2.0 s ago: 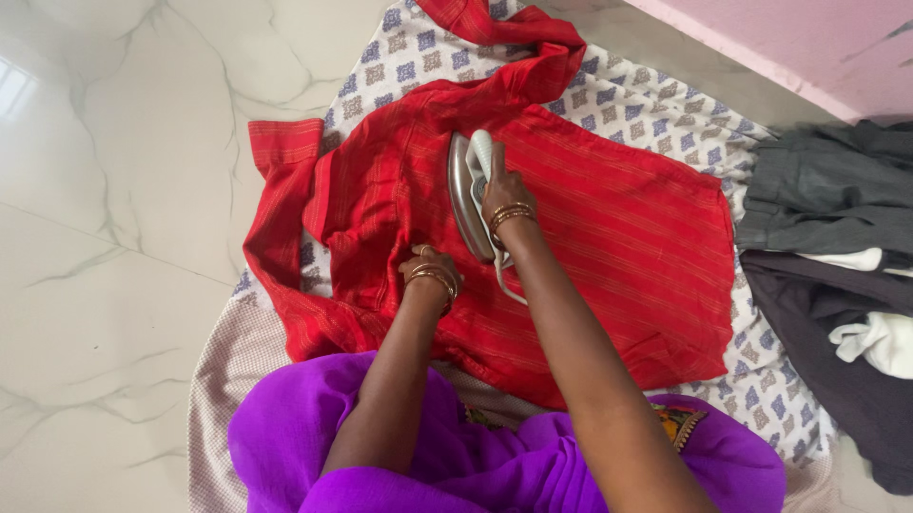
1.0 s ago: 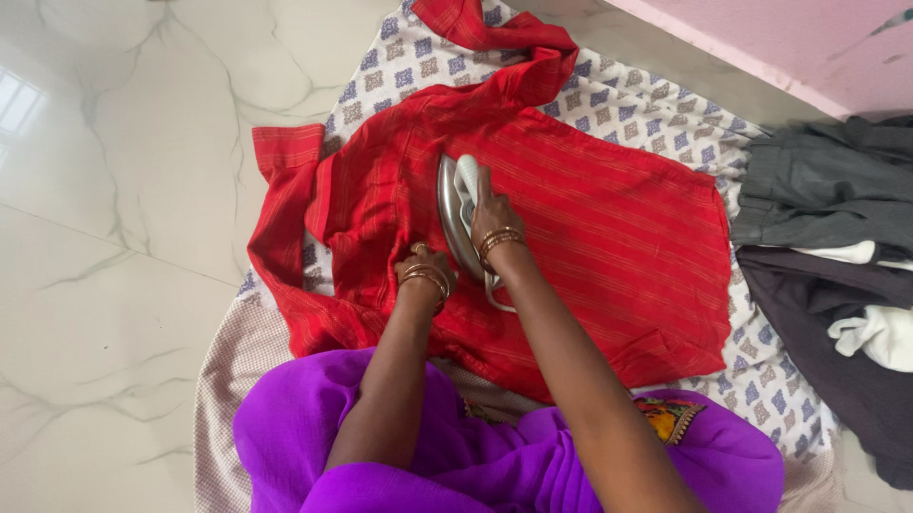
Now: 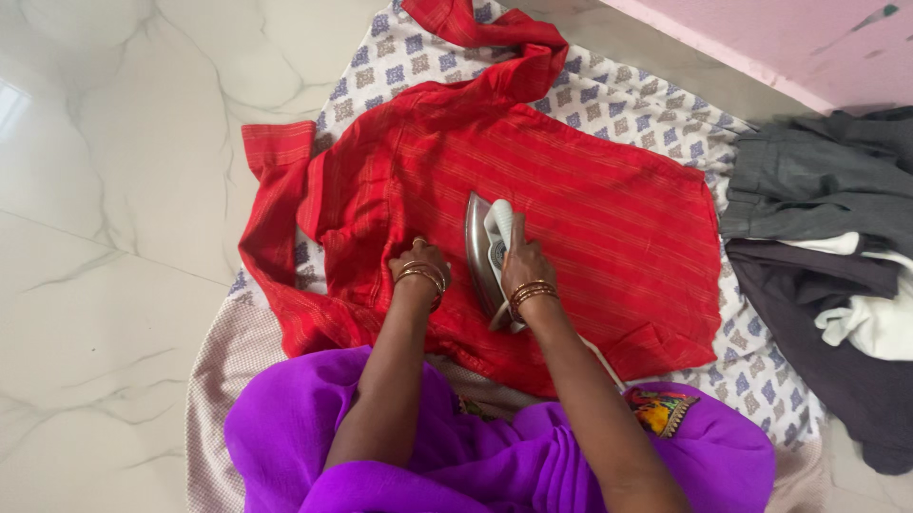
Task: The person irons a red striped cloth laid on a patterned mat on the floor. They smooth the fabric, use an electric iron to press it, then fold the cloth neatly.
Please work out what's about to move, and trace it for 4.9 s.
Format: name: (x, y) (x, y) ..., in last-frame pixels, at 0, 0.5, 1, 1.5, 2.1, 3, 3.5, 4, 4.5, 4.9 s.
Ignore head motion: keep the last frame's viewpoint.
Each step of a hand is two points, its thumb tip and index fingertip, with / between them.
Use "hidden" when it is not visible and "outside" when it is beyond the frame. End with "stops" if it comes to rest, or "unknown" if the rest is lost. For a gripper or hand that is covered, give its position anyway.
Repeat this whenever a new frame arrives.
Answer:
white and silver electric iron: (491, 255) (515, 214) (552, 229) (564, 228) (582, 211) (595, 209) (594, 227) (601, 219) (609, 211) (610, 231)
right hand: (507, 250)/(522, 208) (528, 204)/(546, 164) (569, 218)/(591, 182) (579, 218)/(602, 181) (599, 201)/(623, 168) (614, 200)/(642, 167) (614, 217)/(639, 188) (619, 211)/(652, 176) (626, 203)/(659, 168) (627, 222)/(660, 187)

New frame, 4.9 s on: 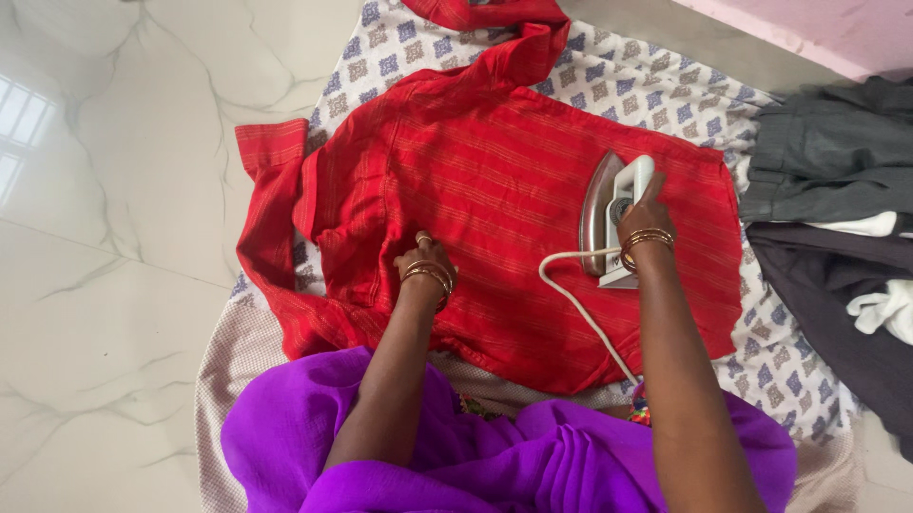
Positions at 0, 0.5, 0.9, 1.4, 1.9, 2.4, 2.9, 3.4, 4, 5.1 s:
white and silver electric iron: (613, 218) (616, 198) (636, 210) (662, 259) (869, 334) (865, 368) (848, 381) (855, 372) stops
left hand: (456, 269)/(429, 245) (456, 269)/(428, 247) (458, 271)/(431, 244) (459, 265)/(439, 237) (458, 265)/(439, 241) (458, 265)/(441, 232) (458, 267)/(443, 231) (458, 269)/(445, 236) (462, 270)/(446, 246) (456, 266)/(438, 244)
right hand: (630, 208)/(666, 169) (634, 187)/(669, 153) (645, 214)/(675, 198) (658, 291)/(676, 274) (819, 361)/(858, 359) (818, 379)/(863, 388) (800, 385)/(828, 388) (826, 401)/(826, 401) (619, 339)/(625, 338) (705, 324)/(702, 324)

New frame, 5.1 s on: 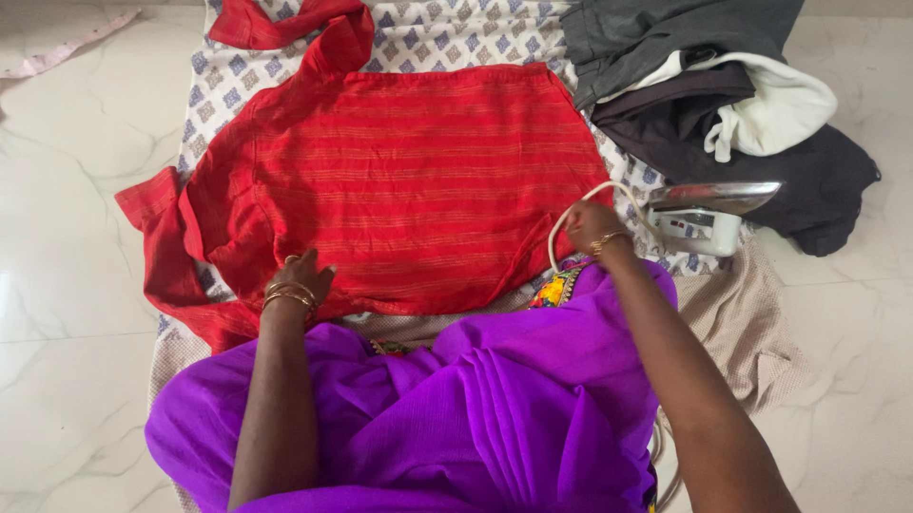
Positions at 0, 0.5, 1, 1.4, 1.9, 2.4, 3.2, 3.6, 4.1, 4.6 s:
left hand: (334, 268)/(314, 256) (345, 277)/(320, 256) (351, 288)/(331, 269) (365, 294)/(347, 278) (306, 286)/(280, 276) (324, 319)/(297, 298) (160, 164)/(161, 153) (279, 261)/(239, 252) (214, 276)/(196, 265) (174, 246)/(163, 265)
right hand: (572, 229)/(572, 230) (654, 292)/(653, 292) (647, 350)/(651, 345) (678, 353)/(676, 343) (516, 266)/(502, 258) (567, 208)/(573, 204) (570, 199)/(577, 191) (567, 198)/(572, 194) (569, 193)/(578, 188) (559, 206)/(571, 200)

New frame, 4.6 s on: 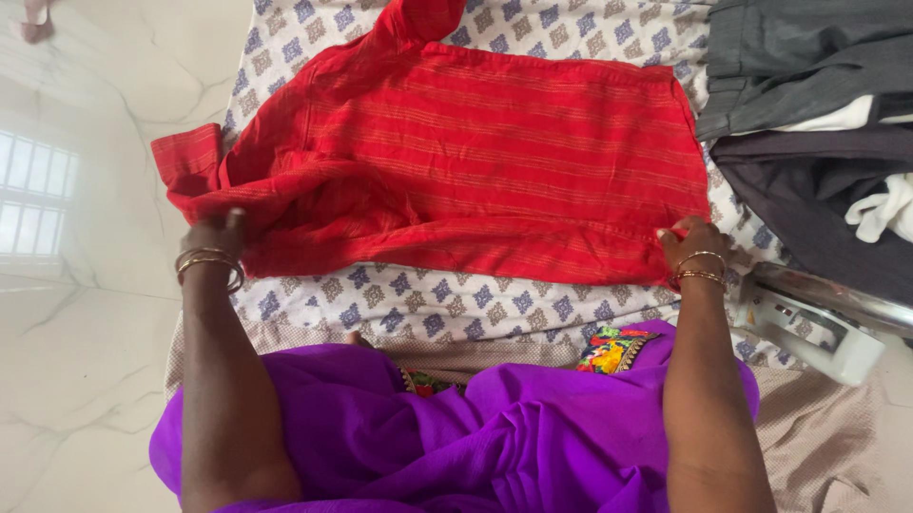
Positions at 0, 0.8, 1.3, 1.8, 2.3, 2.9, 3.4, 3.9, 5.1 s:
left hand: (241, 205)/(228, 221) (174, 191)/(187, 197) (340, 180)/(362, 161) (500, 302)/(510, 292) (470, 289)/(491, 273) (393, 254)/(387, 224) (405, 250)/(392, 221) (422, 252)/(402, 227) (425, 24)/outside
right hand: (663, 235)/(679, 231) (654, 236)/(668, 234) (667, 215)/(678, 215) (592, 239)/(609, 213) (707, 216)/(714, 206) (706, 214)/(701, 202) (677, 222)/(682, 211) (617, 241)/(622, 234) (609, 206)/(613, 197)

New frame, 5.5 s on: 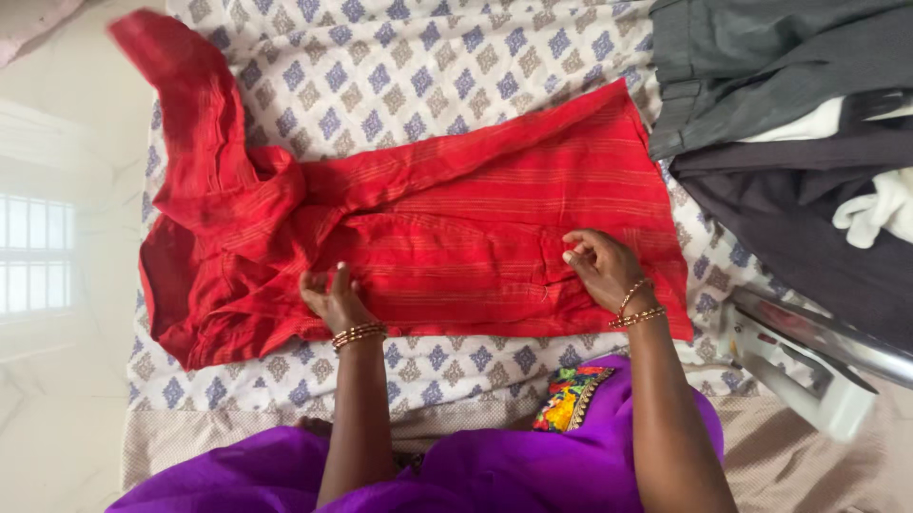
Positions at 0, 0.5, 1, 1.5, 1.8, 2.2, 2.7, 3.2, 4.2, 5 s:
left hand: (332, 259)/(298, 258) (252, 208)/(222, 174) (98, 274)/(104, 275) (241, 395)/(232, 376) (286, 408)/(259, 372) (289, 394)/(268, 377) (267, 364)/(233, 336) (108, 349)/(100, 344) (324, 366)/(310, 291) (149, 329)/(124, 302)
right hand: (564, 254)/(570, 239) (567, 252)/(571, 237) (567, 252)/(571, 240) (578, 231)/(582, 209) (581, 172)/(585, 139) (568, 154)/(552, 117) (609, 195)/(605, 178) (636, 244)/(626, 223) (514, 299)/(517, 278) (495, 311)/(498, 288)

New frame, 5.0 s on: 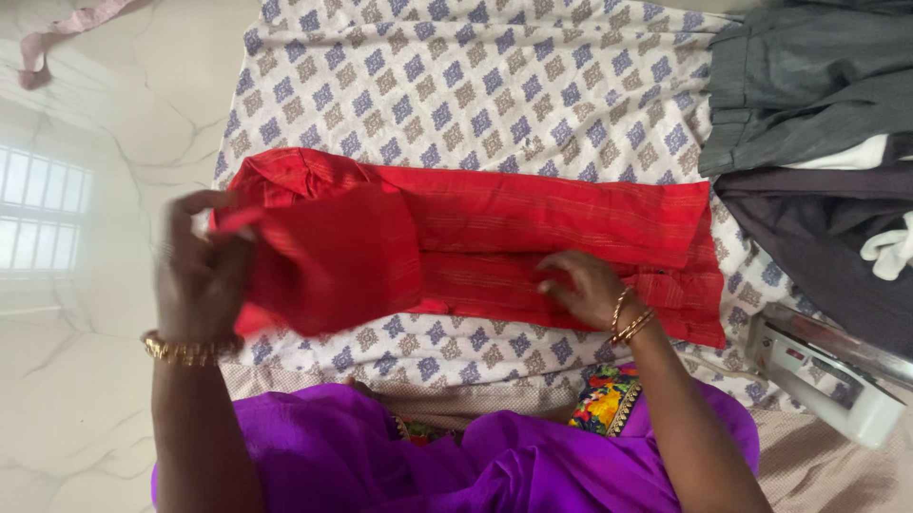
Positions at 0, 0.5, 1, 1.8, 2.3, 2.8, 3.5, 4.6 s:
left hand: (249, 237)/(232, 209) (490, 357)/(481, 257) (468, 349)/(490, 265) (414, 274)/(414, 248) (443, 318)/(450, 290) (440, 297)/(437, 283) (367, 170)/(358, 135) (391, 163)/(388, 153)
right hand: (539, 286)/(542, 267) (547, 379)/(533, 328) (509, 332)/(536, 307) (635, 201)/(706, 200) (637, 203)/(652, 209) (715, 236)/(753, 231) (664, 230)/(708, 207) (672, 222)/(675, 208)

